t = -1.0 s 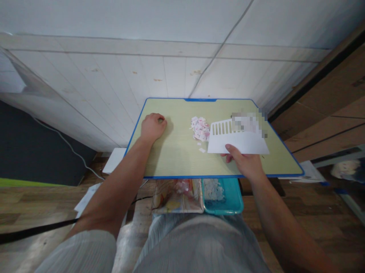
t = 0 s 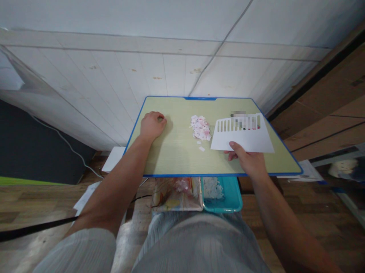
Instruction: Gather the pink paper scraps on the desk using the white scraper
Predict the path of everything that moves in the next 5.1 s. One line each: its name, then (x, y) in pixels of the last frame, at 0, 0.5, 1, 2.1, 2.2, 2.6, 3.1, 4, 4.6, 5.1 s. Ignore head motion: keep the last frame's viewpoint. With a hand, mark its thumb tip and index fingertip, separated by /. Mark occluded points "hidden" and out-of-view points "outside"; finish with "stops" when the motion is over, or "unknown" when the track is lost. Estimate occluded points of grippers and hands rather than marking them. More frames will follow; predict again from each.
white slotted plastic scraper: (242, 134) (244, 135) (235, 139) (229, 154) (240, 143) (235, 156) (232, 145) (220, 143) (221, 142) (224, 142)
right hand: (227, 140)/(232, 152) (229, 143)/(234, 150) (232, 146)/(236, 146) (224, 161)/(226, 160) (233, 154)/(235, 145) (231, 165)/(235, 162) (226, 156)/(229, 145) (211, 153)/(217, 153) (210, 152)/(216, 150) (212, 150)/(219, 149)

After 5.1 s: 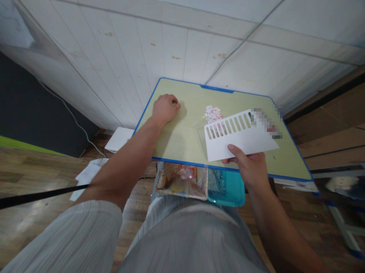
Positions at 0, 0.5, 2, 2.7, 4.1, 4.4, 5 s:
white slotted plastic scraper: (238, 136) (243, 135) (260, 143) (254, 127) (248, 127) (248, 127) (240, 133)
small pale pink paper scrap: (214, 133) (214, 133) (214, 133) (214, 133) (214, 133) (214, 133) (208, 152)
right hand: (225, 143)/(231, 143) (229, 143)/(236, 140) (248, 151)/(255, 148) (234, 133)/(235, 141) (230, 136)/(231, 145) (229, 136)/(231, 146) (226, 145)/(231, 155)

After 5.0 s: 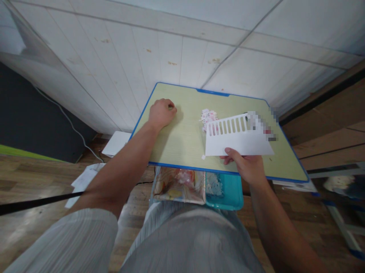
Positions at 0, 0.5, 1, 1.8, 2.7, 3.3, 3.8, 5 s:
white slotted plastic scraper: (237, 136) (247, 140) (243, 134) (253, 147) (245, 140) (246, 140) (240, 149) (209, 132)
small pale pink paper scrap: (204, 157) (209, 156) (209, 149) (223, 171) hidden hidden hidden hidden
right hand: (223, 148)/(228, 158) (231, 149)/(232, 156) (227, 144)/(229, 152) (239, 155)/(246, 166) (229, 149)/(233, 158) (241, 149)/(248, 152) (237, 155)/(244, 156) (209, 142)/(208, 139)

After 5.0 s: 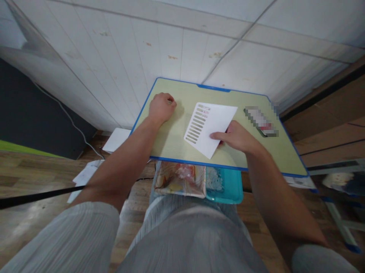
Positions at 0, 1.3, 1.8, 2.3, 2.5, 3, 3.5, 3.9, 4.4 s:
white slotted plastic scraper: (209, 127) (202, 123) (211, 124) (246, 152) (246, 148) (233, 120) (213, 103) (232, 96) (224, 102)
left hand: (171, 103)/(173, 103) (166, 101)/(168, 100) (166, 113)/(169, 113) (164, 117)/(167, 118) (163, 116)/(166, 118) (165, 109)/(168, 111) (183, 101)/(184, 100) (180, 98)/(180, 97) (175, 96)/(175, 95)
right hand: (209, 137)/(208, 134) (201, 132)/(205, 133) (205, 131)/(213, 135) (236, 156)/(238, 154) (238, 149)/(240, 153) (220, 125)/(224, 131) (210, 112)/(208, 112) (223, 105)/(223, 110) (218, 108)/(219, 112)

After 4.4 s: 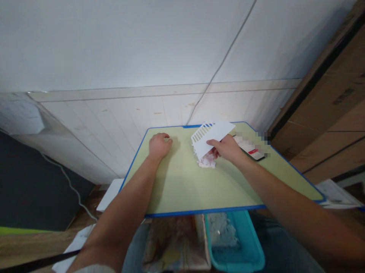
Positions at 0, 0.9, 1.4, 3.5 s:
white slotted plastic scraper: (210, 137) (238, 149) (239, 154) (257, 153)
left hand: (168, 140)/(168, 138) (177, 139)/(179, 137) (182, 141)/(183, 140) (182, 143)/(183, 140)
right hand: (206, 143)/(208, 147) (222, 161)/(228, 168) (225, 167)/(232, 185) (245, 163)/(245, 168)

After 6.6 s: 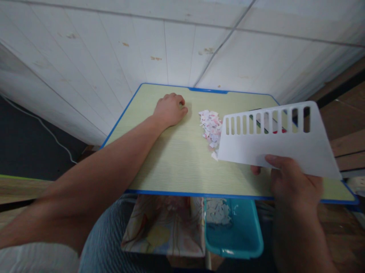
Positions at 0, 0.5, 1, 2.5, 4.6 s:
white slotted plastic scraper: (276, 140) (280, 143) (286, 140) (279, 153) (292, 140)
small pale pink paper scrap: (214, 156) (223, 172) (224, 163) (231, 191) hidden
right hand: (262, 154)/(271, 148) (276, 156)/(295, 139) (277, 155)/(299, 151) (285, 166)/(296, 168) (286, 157)/(296, 143)

